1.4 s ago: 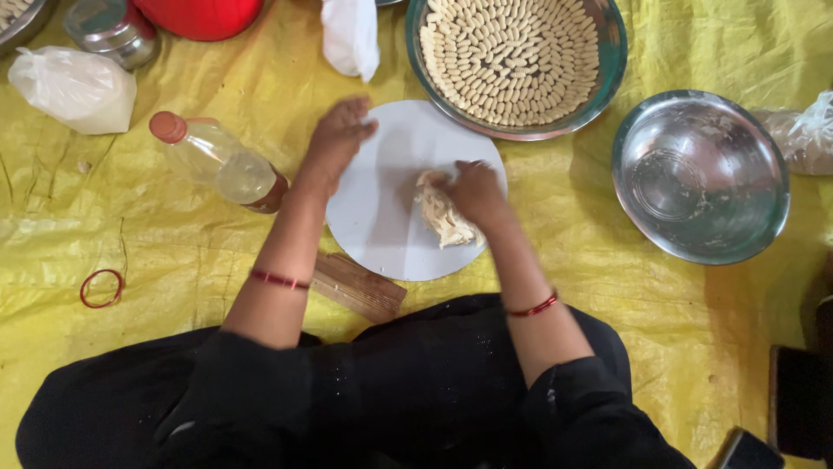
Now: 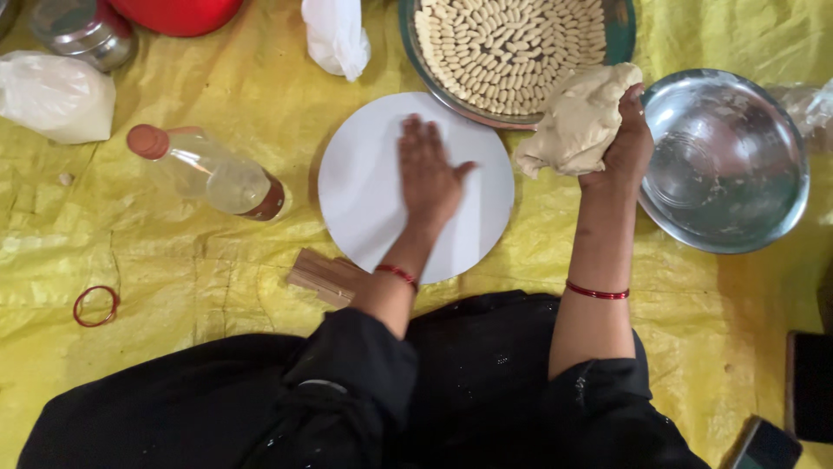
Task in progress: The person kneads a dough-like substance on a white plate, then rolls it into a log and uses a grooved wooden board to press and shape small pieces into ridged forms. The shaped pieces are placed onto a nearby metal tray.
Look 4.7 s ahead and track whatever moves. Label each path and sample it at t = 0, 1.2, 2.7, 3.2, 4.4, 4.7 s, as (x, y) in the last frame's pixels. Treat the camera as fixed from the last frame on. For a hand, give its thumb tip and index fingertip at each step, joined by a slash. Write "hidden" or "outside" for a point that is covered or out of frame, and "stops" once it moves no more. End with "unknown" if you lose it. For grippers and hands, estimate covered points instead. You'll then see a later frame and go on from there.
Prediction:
lump of pale dough: (577, 120) (435, 201) (409, 178) (409, 194) (440, 217) (389, 181)
left hand: (475, 163)/(429, 125) (341, 258)/(345, 202) (351, 247)/(354, 215) (362, 237)/(360, 210) stops
right hand: (640, 84)/(617, 69) (428, 194)/(430, 164) (387, 158)/(406, 154) (439, 228)/(411, 186) (462, 213)/(479, 180) (366, 195)/(389, 153)

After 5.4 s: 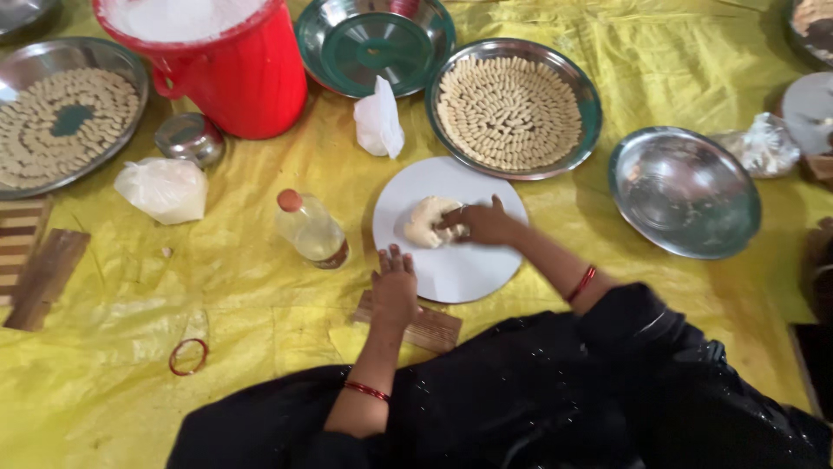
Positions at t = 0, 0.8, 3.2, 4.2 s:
lump of pale dough: (433, 221) (451, 234) (451, 234) (430, 212)
left hand: (419, 306)/(405, 252) (529, 337)/(534, 338) (325, 381)/(331, 376) (408, 202)/(407, 200)
right hand: (445, 237)/(435, 219) (442, 100)/(469, 126) unknown

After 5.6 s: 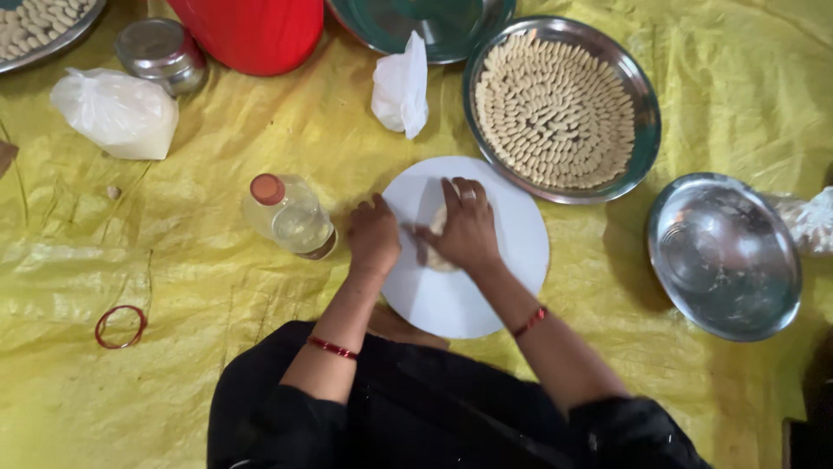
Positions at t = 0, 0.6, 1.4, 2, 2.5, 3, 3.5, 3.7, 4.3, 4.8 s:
lump of pale dough: (445, 238) (468, 239) (444, 227) (447, 209) (436, 234) (434, 215) (442, 242) (445, 240) (466, 229) (471, 240)
left hand: (390, 230)/(371, 193) (404, 242)/(379, 192) (395, 238)/(380, 204) (401, 247)/(382, 201) (406, 245)/(381, 194) (404, 248)/(382, 196) (408, 252)/(385, 196) (409, 250)/(385, 197) (407, 250)/(386, 199) (401, 245)/(381, 195)
right hand: (419, 230)/(452, 184) (474, 265)/(469, 231) (451, 209)/(443, 193) (460, 205)/(455, 187) (458, 261)/(454, 215) (425, 201)/(442, 192) (437, 284)/(432, 249) (417, 262)/(420, 229) (453, 266)/(458, 242) (462, 236)/(476, 191)

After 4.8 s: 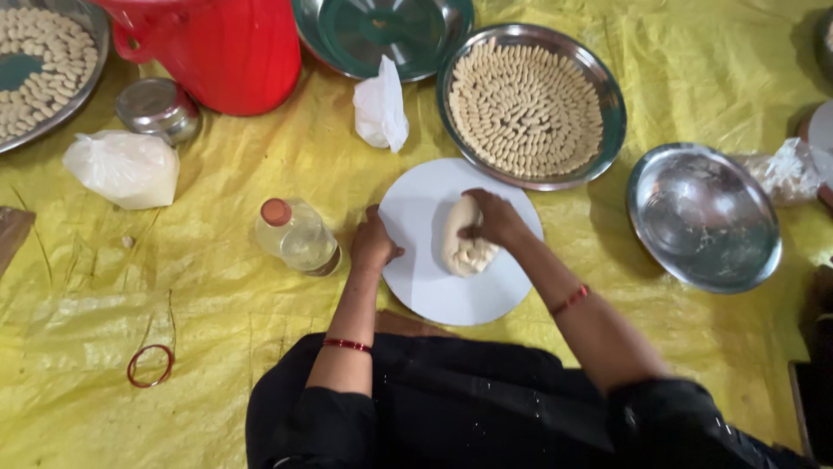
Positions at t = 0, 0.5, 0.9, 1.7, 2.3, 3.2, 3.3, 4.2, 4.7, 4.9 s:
lump of pale dough: (467, 237) (460, 239) (453, 220) (465, 236) (454, 198) (441, 229) (444, 214) (437, 229) (443, 198) (453, 241)
right hand: (459, 236)/(465, 191) (470, 248)/(470, 206) (463, 213)/(464, 197) (449, 250)/(444, 212) (446, 184)/(438, 176) (441, 229)/(450, 210) (441, 211)/(453, 201) (433, 240)/(454, 212) (439, 230)/(460, 192) (449, 282)/(457, 235)

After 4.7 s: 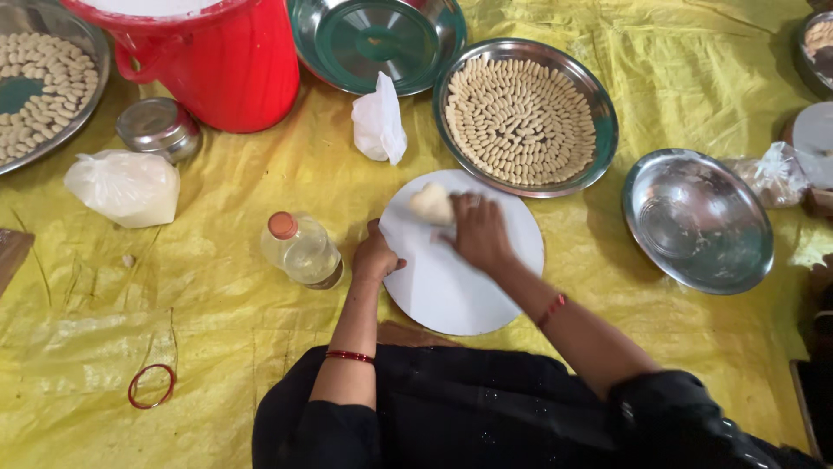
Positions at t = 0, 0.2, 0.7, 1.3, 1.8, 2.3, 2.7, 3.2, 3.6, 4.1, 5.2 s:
lump of pale dough: (437, 206) (449, 247) (438, 215) (450, 270) (439, 226) (445, 237) (435, 211) (447, 263) (423, 218) (439, 239) (455, 258)
left hand: (405, 260)/(378, 217) (408, 260)/(376, 218) (404, 258)/(380, 218) (400, 250)/(391, 209) (393, 251)/(380, 207) (396, 257)/(382, 207) (390, 255)/(377, 209) (397, 265)/(382, 217) (390, 261)/(378, 222) (428, 234)/(414, 206) (450, 226)/(434, 210)
right hand: (435, 237)/(454, 199) (447, 288)/(453, 241) (400, 203)/(428, 204) (439, 305)/(445, 264) (411, 221)/(431, 213) (444, 276)/(454, 233) (430, 185)/(445, 199) (454, 294)/(463, 258) (416, 165)/(435, 159) (437, 235)/(447, 198) (490, 333)/(499, 274)

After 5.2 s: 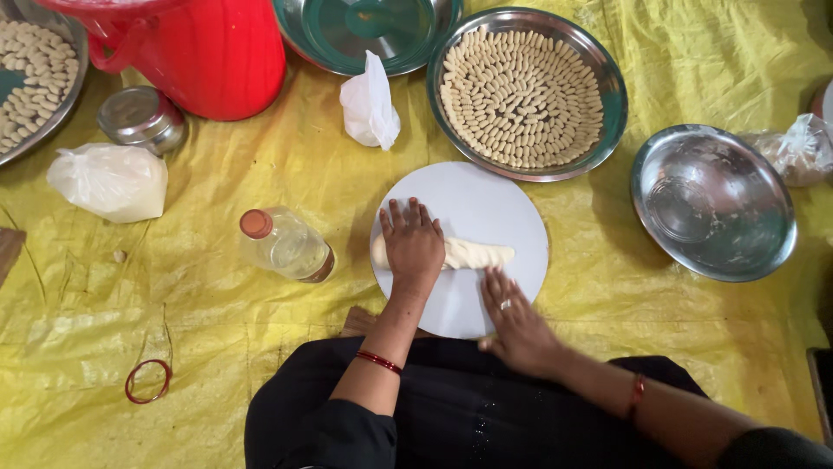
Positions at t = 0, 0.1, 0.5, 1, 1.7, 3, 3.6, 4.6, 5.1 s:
lump of pale dough: (441, 253) (440, 249) (439, 248) (418, 256) (423, 248) (406, 209) (378, 250) stops
grooved wooden board: (384, 326) (384, 326) (384, 326) (390, 334) (398, 345) (538, 200) (504, 244) stops
small piece of dough: hidden hidden hidden hidden hidden hidden (449, 236) (433, 269) (388, 232)
left hand: (435, 220)/(418, 203) (435, 222)/(418, 204) (436, 215)/(427, 202) (402, 207)/(411, 194) (397, 231)/(409, 218) (399, 187)/(411, 181) (452, 238)/(452, 230) (401, 211)/(422, 176) (353, 206)/(389, 172)
right hand: (475, 332)/(484, 271) (477, 327)/(486, 271) (474, 301)/(469, 298) (377, 361)/(377, 347) (397, 345)/(417, 340) (595, 227)/(609, 211) (456, 244)/(462, 218) (463, 234)/(450, 243) (372, 218)/(402, 165)

